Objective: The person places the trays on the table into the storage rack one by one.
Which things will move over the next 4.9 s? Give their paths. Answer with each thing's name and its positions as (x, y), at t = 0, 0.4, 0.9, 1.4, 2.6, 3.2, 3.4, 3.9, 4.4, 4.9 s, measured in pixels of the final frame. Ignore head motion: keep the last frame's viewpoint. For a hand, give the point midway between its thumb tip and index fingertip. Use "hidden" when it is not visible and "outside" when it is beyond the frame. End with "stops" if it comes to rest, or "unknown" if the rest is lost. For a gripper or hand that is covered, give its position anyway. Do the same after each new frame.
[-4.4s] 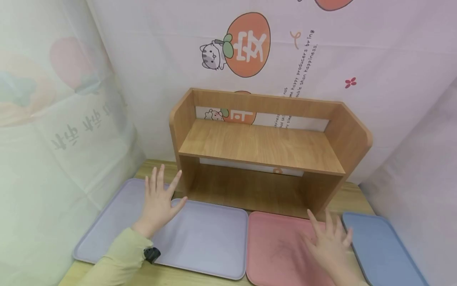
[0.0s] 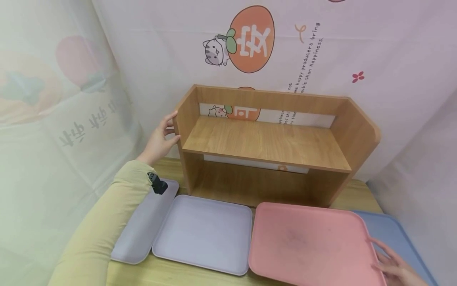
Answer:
pink tray: (313, 245) (297, 239) (269, 228) (251, 207) (262, 167) (260, 158) (257, 156) (247, 155) stops
right hand: (376, 251) (359, 241) (330, 226) (317, 206) (321, 183) (310, 175) (304, 175) (288, 177) (276, 182) (295, 172)

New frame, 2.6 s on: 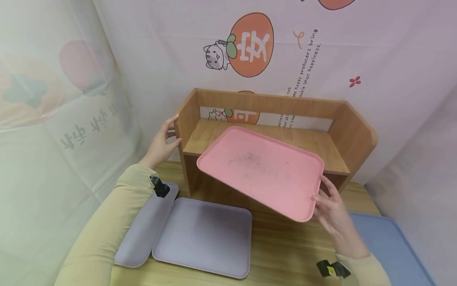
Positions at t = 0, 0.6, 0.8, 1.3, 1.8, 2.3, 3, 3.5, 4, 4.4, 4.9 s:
pink tray: (262, 169) (260, 160) (257, 159) (247, 157) (244, 158) (244, 157) (243, 157) (236, 158) (229, 158) (224, 155) (221, 150)
right hand: (320, 185) (309, 177) (303, 177) (288, 179) (276, 183) (294, 174) (302, 166) (290, 177) (280, 183) (268, 180) (261, 176)

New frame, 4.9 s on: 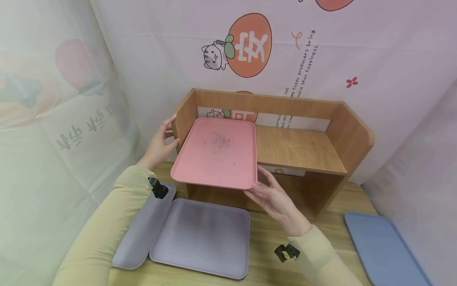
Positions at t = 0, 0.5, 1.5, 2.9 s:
right hand: (259, 176) (258, 172) (261, 172) (311, 218)

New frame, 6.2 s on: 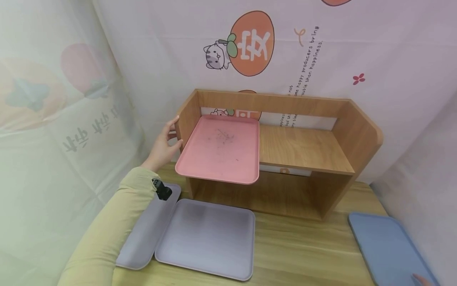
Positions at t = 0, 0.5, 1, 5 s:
blue tray: hidden (375, 249) (364, 245) hidden

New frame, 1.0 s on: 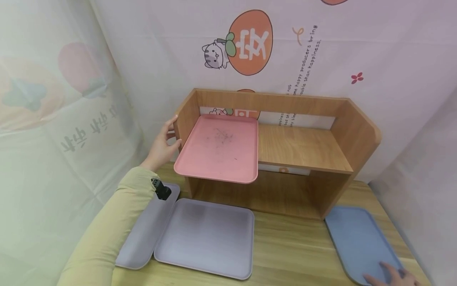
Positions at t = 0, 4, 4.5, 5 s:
blue tray: (362, 244) hidden hidden (394, 152)

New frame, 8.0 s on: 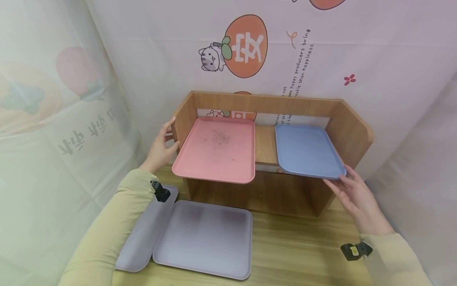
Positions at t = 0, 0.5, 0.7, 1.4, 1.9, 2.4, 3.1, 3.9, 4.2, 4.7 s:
right hand: (348, 168) (347, 164) (346, 164) (348, 175) (324, 199) (295, 225) (269, 236) (254, 240) stops

